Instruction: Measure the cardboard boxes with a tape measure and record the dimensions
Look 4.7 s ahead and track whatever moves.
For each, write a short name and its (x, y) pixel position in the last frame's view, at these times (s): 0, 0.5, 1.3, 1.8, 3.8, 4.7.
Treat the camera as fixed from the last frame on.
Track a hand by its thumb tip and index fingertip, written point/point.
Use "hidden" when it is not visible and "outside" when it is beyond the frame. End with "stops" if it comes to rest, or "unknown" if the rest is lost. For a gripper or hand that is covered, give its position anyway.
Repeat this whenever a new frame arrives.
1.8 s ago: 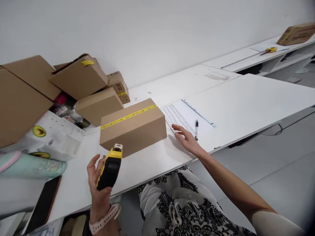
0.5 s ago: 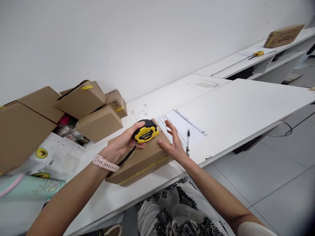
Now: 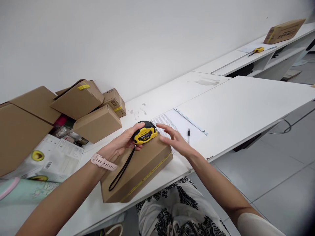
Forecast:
yellow and black tape measure: (145, 133) (143, 134) (73, 197) (71, 192) hidden (170, 228)
left hand: (146, 122)/(148, 130) (145, 121)/(148, 134) (61, 189)/(77, 188) (60, 185)/(78, 184) unknown
right hand: (159, 135)/(155, 123) (152, 129)/(144, 130) (148, 135)/(144, 136) (147, 135)/(143, 136) (124, 127)/(127, 131) (126, 133)/(136, 133)

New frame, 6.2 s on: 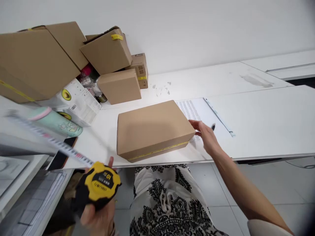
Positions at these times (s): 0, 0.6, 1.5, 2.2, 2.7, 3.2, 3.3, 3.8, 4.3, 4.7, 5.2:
brown cardboard box with yellow tape: (155, 131) (150, 123) (149, 119) stops
yellow and black tape measure: (98, 188) (84, 152) (156, 183) (161, 187) (168, 187) (136, 113) (140, 106) (144, 102) (152, 98) stops
black and clear pen: (213, 128) (213, 128) (213, 128) (213, 128) (213, 128) (213, 128) (213, 135) (214, 133) (259, 119) (241, 125) (239, 125)
left hand: (84, 197)/(91, 168) (76, 159)/(77, 141) (148, 174)/(168, 172) (147, 183)/(172, 177) (186, 220)/(152, 145) (151, 128)/(125, 91) (149, 114)/(131, 88) (151, 107)/(138, 91) (188, 138)/(193, 128) (207, 162)/(209, 142) (206, 161)/(210, 142)
right hand: (200, 120)/(187, 122) (174, 106)/(176, 93) unknown

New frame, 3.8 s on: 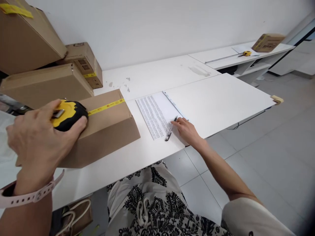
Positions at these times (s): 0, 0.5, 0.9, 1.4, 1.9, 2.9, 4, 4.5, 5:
black and clear pen: (171, 129) (196, 109) (187, 115) (185, 115) (183, 116) (185, 117) (185, 119) stops
left hand: (88, 119)/(63, 100) (145, 144)/(146, 133) (173, 156)/(172, 136) stops
right hand: (178, 126)/(171, 124) (183, 119)/(183, 121) (172, 124)/(175, 126) (173, 126)/(177, 129) stops

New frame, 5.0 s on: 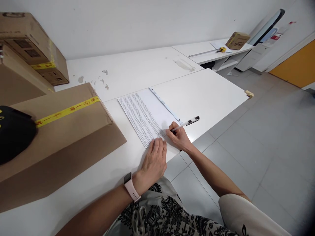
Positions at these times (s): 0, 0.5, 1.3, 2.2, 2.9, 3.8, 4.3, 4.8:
yellow and black tape measure: (16, 134) (16, 134) (16, 134) (16, 134) (16, 134) (17, 126) outside outside
black and clear pen: (183, 125) (182, 125) (183, 124) (183, 125) (172, 137) (160, 142) stops
right hand: (166, 131)/(171, 133) (166, 131)/(171, 133) (166, 131)/(172, 133) (167, 131)/(172, 133) (169, 125)/(163, 118) (156, 131)/(156, 119) (114, 197)/(110, 205) outside

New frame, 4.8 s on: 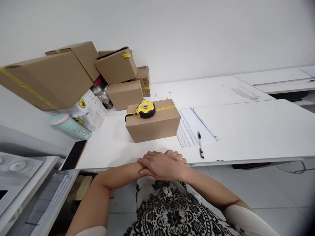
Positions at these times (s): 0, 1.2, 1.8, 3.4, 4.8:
yellow and black tape measure: (146, 109) (146, 109) (147, 109) (148, 157) (144, 139)
left hand: (155, 158)/(155, 148) (179, 142)/(180, 138) (148, 127)/(145, 124) unknown
right hand: (138, 173)/(141, 166) (160, 121)/(160, 105) (145, 117)/(147, 102) (162, 143)/(147, 163) (163, 120)/(160, 125)

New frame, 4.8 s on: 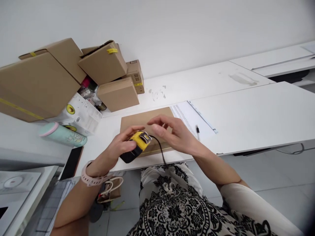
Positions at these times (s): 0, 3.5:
yellow and black tape measure: (135, 146) (136, 211)
right hand: (153, 126)/(151, 129) (146, 98)/(146, 102)

